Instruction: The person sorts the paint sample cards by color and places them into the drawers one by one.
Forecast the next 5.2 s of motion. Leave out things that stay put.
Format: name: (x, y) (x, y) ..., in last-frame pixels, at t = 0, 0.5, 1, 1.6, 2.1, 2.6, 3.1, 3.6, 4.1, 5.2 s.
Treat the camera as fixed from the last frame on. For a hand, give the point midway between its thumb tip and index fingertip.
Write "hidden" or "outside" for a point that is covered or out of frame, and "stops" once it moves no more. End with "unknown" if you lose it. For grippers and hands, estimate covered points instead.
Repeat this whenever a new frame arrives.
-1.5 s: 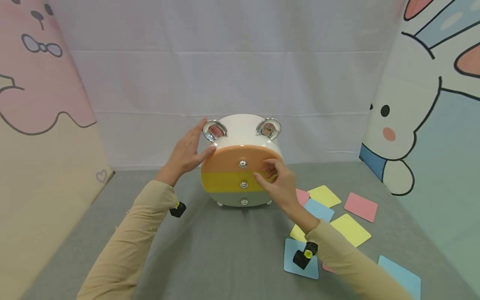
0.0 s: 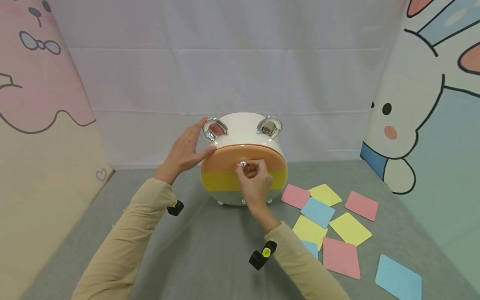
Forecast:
orange drawer with silver knob: (244, 160) (243, 168) (245, 178) (243, 185) stops
pink paint sample card: (341, 257) (341, 257) (341, 257) (341, 257) (341, 257) (341, 257) (341, 257) (341, 257) (341, 255) (341, 239)
right hand: (241, 164) (242, 174) (242, 185) (240, 194) (241, 195) (244, 204) (290, 226) (331, 242) (338, 254) (346, 222)

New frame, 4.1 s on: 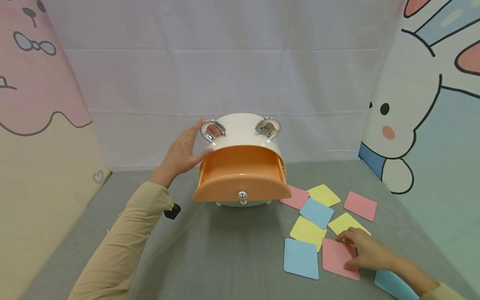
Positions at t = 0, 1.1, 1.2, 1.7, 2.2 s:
pink paint sample card: (341, 258) (341, 240) (340, 230) (325, 175) (288, 155)
right hand: (337, 255) (345, 223) (344, 212) (333, 159) (296, 140)

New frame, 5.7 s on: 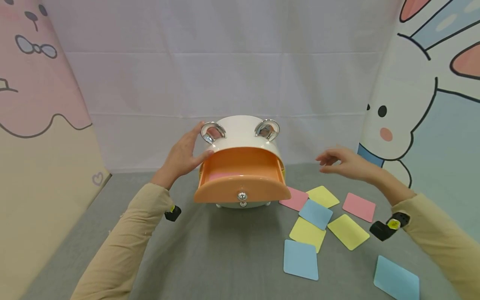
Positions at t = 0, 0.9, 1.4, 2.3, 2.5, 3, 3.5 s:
pink paint sample card: (359, 208) (359, 208) (358, 207) (356, 201) (353, 194) (343, 169) (316, 150)
right hand: (317, 167) (363, 204) (366, 211) (363, 208) (360, 200) (350, 174) (323, 156)

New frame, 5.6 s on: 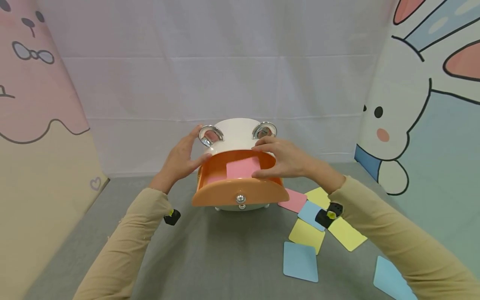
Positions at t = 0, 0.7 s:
right hand: (252, 163) (262, 162)

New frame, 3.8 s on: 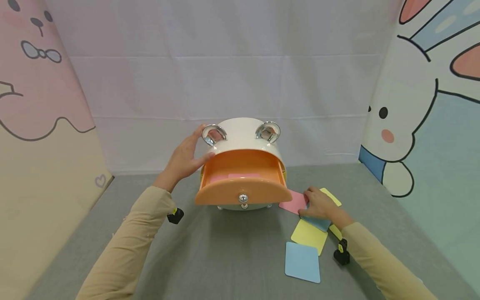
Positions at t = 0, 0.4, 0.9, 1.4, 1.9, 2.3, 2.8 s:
pink paint sample card: (295, 202) (294, 202) (293, 202) (295, 194) (307, 170) (312, 151) (290, 151)
right hand: (301, 206) (300, 206) (302, 194) (305, 185) (320, 161) (327, 140) (305, 140)

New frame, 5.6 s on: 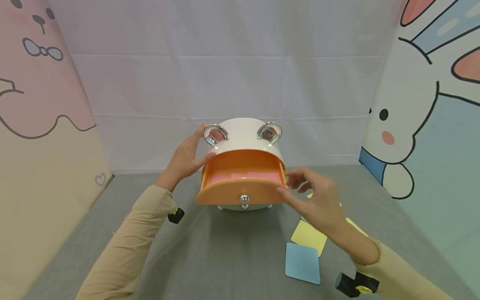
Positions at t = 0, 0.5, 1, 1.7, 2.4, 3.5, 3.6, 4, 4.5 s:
orange drawer with silver knob: (245, 191) (245, 191) (245, 191) (244, 189) (245, 179) (245, 164) stops
right hand: (279, 184) (249, 204) (245, 202) (242, 198) (243, 187) (244, 170) (243, 169) (243, 168) (247, 174)

